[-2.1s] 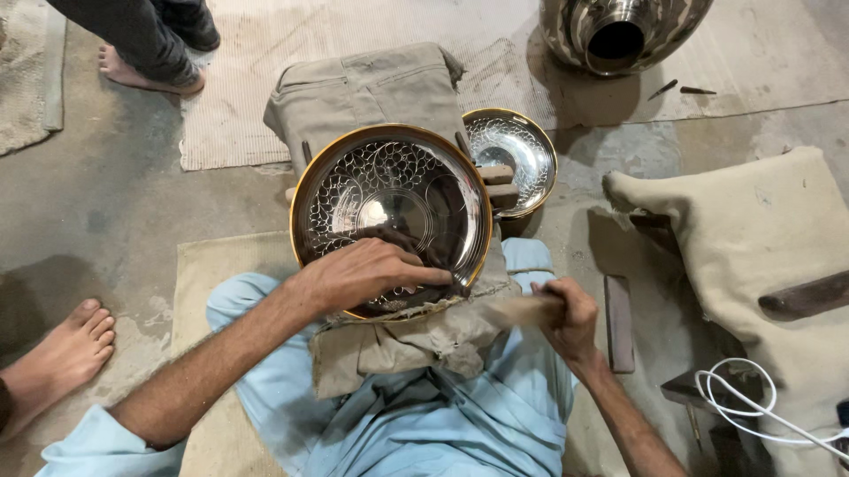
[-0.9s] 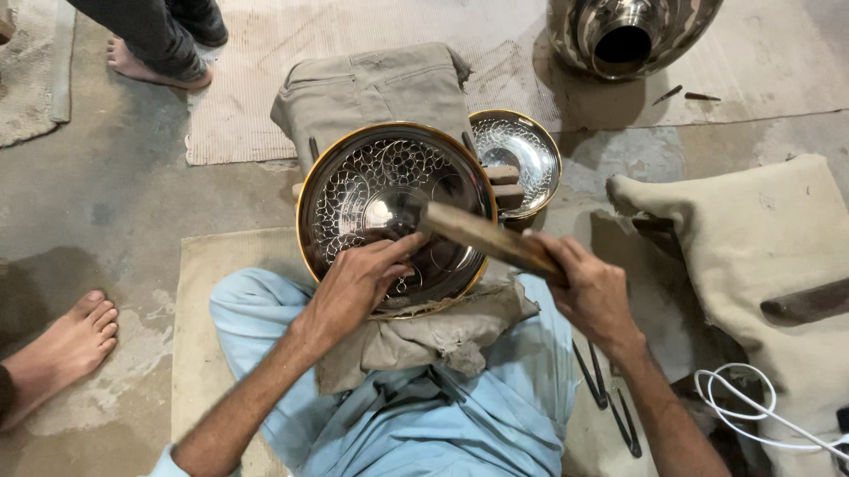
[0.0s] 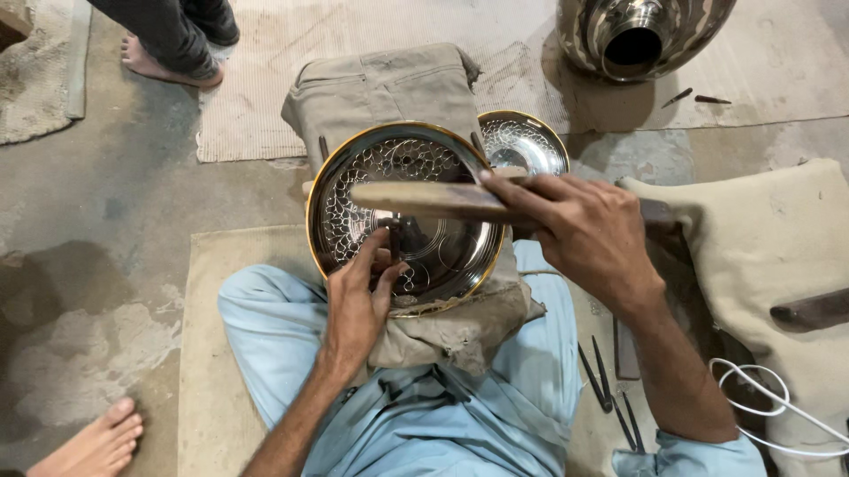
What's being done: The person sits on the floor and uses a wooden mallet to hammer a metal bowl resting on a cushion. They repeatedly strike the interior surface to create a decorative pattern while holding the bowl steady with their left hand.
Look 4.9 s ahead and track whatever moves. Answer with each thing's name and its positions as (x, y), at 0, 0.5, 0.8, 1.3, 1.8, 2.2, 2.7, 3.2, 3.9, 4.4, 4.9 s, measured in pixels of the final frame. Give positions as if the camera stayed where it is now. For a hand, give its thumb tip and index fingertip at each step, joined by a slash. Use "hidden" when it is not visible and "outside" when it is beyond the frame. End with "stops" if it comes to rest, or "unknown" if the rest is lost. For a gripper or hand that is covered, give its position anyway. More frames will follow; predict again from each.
wooden stick mallet: (504, 203) (505, 205) (507, 208) (518, 210) (524, 242) (520, 260) (519, 263) (520, 280) (565, 277) (581, 307) (564, 322)
small dark metal chisel: (395, 242) (383, 250) (380, 252) (386, 247) (437, 247) (435, 253) (438, 259) (444, 270) (450, 254) (469, 286) (467, 287)
left hand: (398, 266)/(391, 226) (398, 269)/(372, 234) (397, 270)/(370, 236) (405, 265)/(381, 233) (425, 271)/(443, 229) (421, 275)/(447, 235) (404, 282)/(452, 242) (422, 285)/(458, 256) (438, 278)/(466, 242) (435, 282)/(476, 271) (427, 275)/(474, 270)
right hand: (528, 215)/(487, 178) (520, 218)/(467, 175) (532, 208)/(479, 173) (540, 212)/(495, 183) (566, 272)/(562, 238) (564, 280)/(556, 259) (558, 284)/(554, 265) (552, 297)/(551, 280) (562, 295)/(574, 279) (557, 295)/(566, 288) (547, 294)/(567, 289)

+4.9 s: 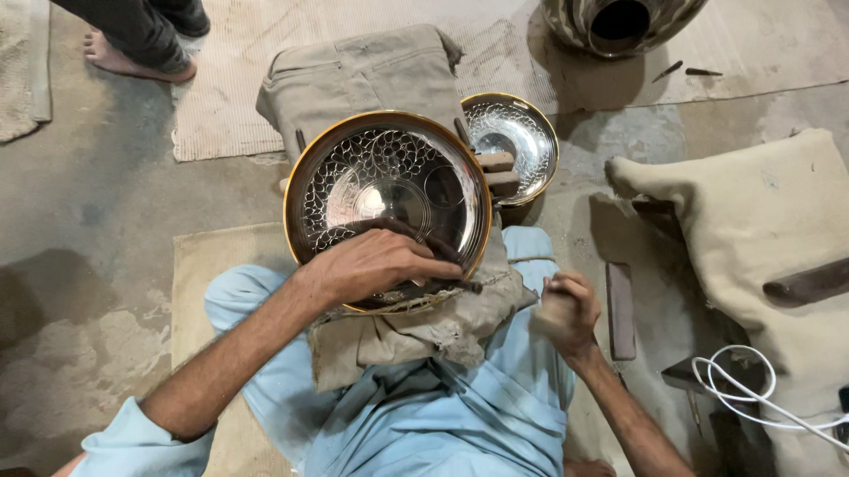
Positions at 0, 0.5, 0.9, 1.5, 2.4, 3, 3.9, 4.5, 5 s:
wooden stick mallet: (558, 311) (580, 278) (537, 251) (529, 227) (506, 189) (519, 170) (542, 216) (517, 271) (530, 265)
small dark metal chisel: (456, 282) (452, 267) (438, 250) (403, 236) (396, 233) (417, 232) (423, 246) (437, 272) (439, 274)
left hand: (416, 272)/(463, 265) (417, 276)/(455, 253) (410, 272)/(441, 233) (407, 261)/(400, 213) (406, 262)/(390, 225) (406, 263)/(409, 219) (416, 273)/(427, 230) (418, 289)/(450, 257) (410, 276)/(452, 266)
right hand: (541, 284)/(560, 278) (553, 275)/(564, 264) (551, 266)/(558, 249) (565, 266)/(562, 228) (538, 196)/(503, 156) (544, 230)/(542, 169) (553, 247)/(555, 213) (549, 284)/(548, 265) (564, 273)/(561, 260)

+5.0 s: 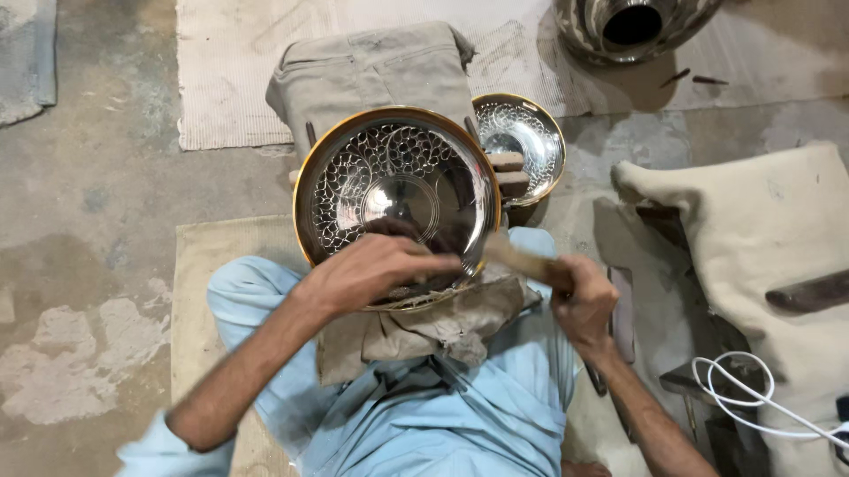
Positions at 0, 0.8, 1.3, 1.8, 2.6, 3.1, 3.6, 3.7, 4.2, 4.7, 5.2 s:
wooden stick mallet: (533, 265) (566, 156) (489, 179) (478, 172) (562, 227) (591, 313) (509, 200) (505, 201) (488, 195) (468, 180) (471, 184)
small dark metal chisel: (444, 272) (384, 214) (385, 215) (398, 209) (431, 232) (451, 265) (417, 216) (421, 217) (413, 221) (385, 220) (399, 218)
left hand: (416, 272)/(458, 263) (398, 237)/(377, 193) (400, 234)/(377, 195) (403, 236)/(388, 196) (411, 256)/(435, 217) (415, 263)/(454, 252) (407, 242)/(413, 198) (407, 243)/(414, 200) (406, 243)/(410, 199) (396, 241)/(380, 204) (396, 239)/(391, 203)
right hand: (566, 274)/(564, 261) (557, 239)/(585, 192) (528, 187)/(483, 144) (536, 195)/(499, 146) (549, 248)/(560, 207) (542, 272)/(558, 264) (549, 249)/(555, 199) (556, 243)/(552, 190) (545, 222)/(534, 166) (520, 200)/(489, 138) (531, 210)/(514, 153)

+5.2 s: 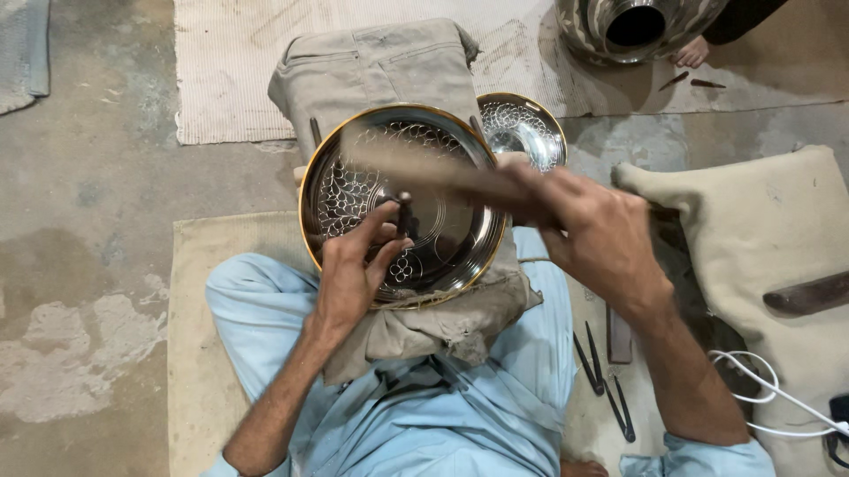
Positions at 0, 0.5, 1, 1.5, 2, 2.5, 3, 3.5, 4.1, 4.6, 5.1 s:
wooden stick mallet: (478, 184) (508, 220) (508, 262) (542, 219) (571, 213) (579, 187) (513, 148) (469, 163) (442, 132) (539, 171) (583, 267)
small dark metal chisel: (403, 217) (429, 231) (435, 255) (429, 223) (435, 232) (430, 230) (405, 214) (374, 217) (382, 219) (414, 222) (439, 255)
left hand: (400, 239)/(396, 203) (414, 254)/(434, 213) (410, 255)/(452, 238) (413, 248)/(431, 203) (412, 252)/(437, 212) (412, 248)/(433, 206) (399, 241)/(396, 197) (389, 239)/(368, 202) (389, 241)/(374, 203) (403, 246)/(412, 205) (397, 261)/(442, 236)
right hand: (537, 212)/(523, 154) (549, 252)/(552, 216) (543, 276)/(553, 258) (554, 265)/(571, 228) (554, 252)/(569, 209) (545, 236)/(560, 194) (541, 200)/(540, 151) (515, 172)/(478, 134) (515, 183)/(490, 136) (547, 227)/(546, 182) (546, 269)/(563, 251)

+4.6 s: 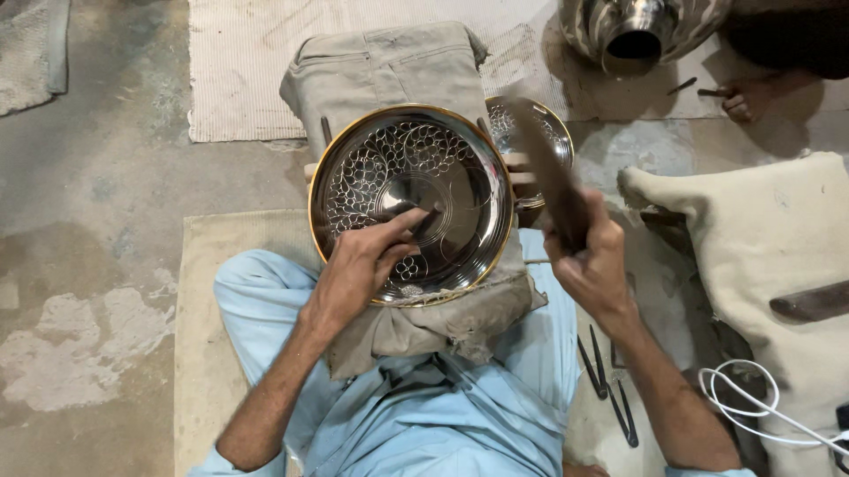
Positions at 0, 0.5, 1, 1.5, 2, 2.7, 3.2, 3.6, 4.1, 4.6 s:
wooden stick mallet: (550, 175) (591, 273) (536, 222) (554, 234) (550, 210) (507, 196) (474, 111) (493, 177) (498, 184) (492, 212)
small dark metal chisel: (424, 223) (447, 256) (437, 227) (437, 233) (436, 230) (410, 217) (389, 214) (375, 222) (376, 224) (414, 230)
left hand: (412, 246)/(422, 205) (406, 260)/(451, 237) (415, 251)/(438, 211) (411, 254)/(442, 214) (414, 249)/(435, 208) (403, 241)/(402, 198) (396, 238)/(384, 197) (391, 238)/(363, 201) (394, 243)/(367, 208) (408, 249)/(412, 210)
right hand: (557, 231)/(557, 187) (553, 273)/(571, 256) (558, 275)/(574, 229) (561, 262)/(571, 228) (557, 252)/(561, 216) (557, 228)/(540, 182) (538, 186)/(514, 125) (523, 182)/(476, 138) (525, 186)/(485, 146) (556, 231)/(539, 182)

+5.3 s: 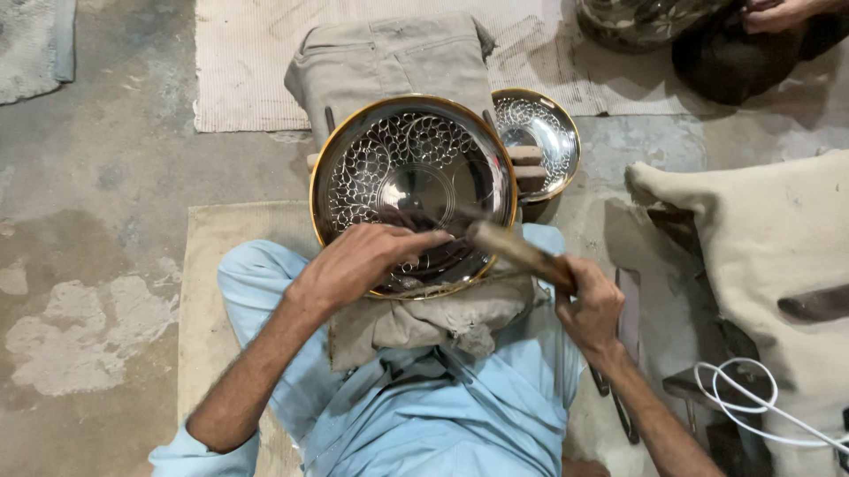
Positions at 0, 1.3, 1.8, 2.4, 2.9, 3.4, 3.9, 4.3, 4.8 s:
wooden stick mallet: (525, 257) (515, 187) (465, 124) (476, 183) (444, 186) (435, 157) (511, 170) (531, 238) (586, 308)
small dark metal chisel: (438, 246) (411, 215) (370, 220) (355, 239) (356, 237) (378, 229) (413, 223) (430, 241) (445, 273)
left hand: (402, 255)/(447, 229) (401, 244)/(403, 200) (385, 241)/(359, 198) (379, 246)/(350, 230) (380, 245)/(356, 229) (391, 249)/(369, 215) (404, 250)/(408, 208) (411, 265)/(434, 226) (406, 274)/(454, 254)
right hand: (561, 281)/(564, 259) (558, 226)/(556, 175) (535, 187)/(506, 127) (471, 178)/(423, 135) (469, 192)/(428, 141) (513, 192)/(475, 134) (546, 228)/(537, 172) (557, 270)/(562, 237) (557, 300)/(569, 282)

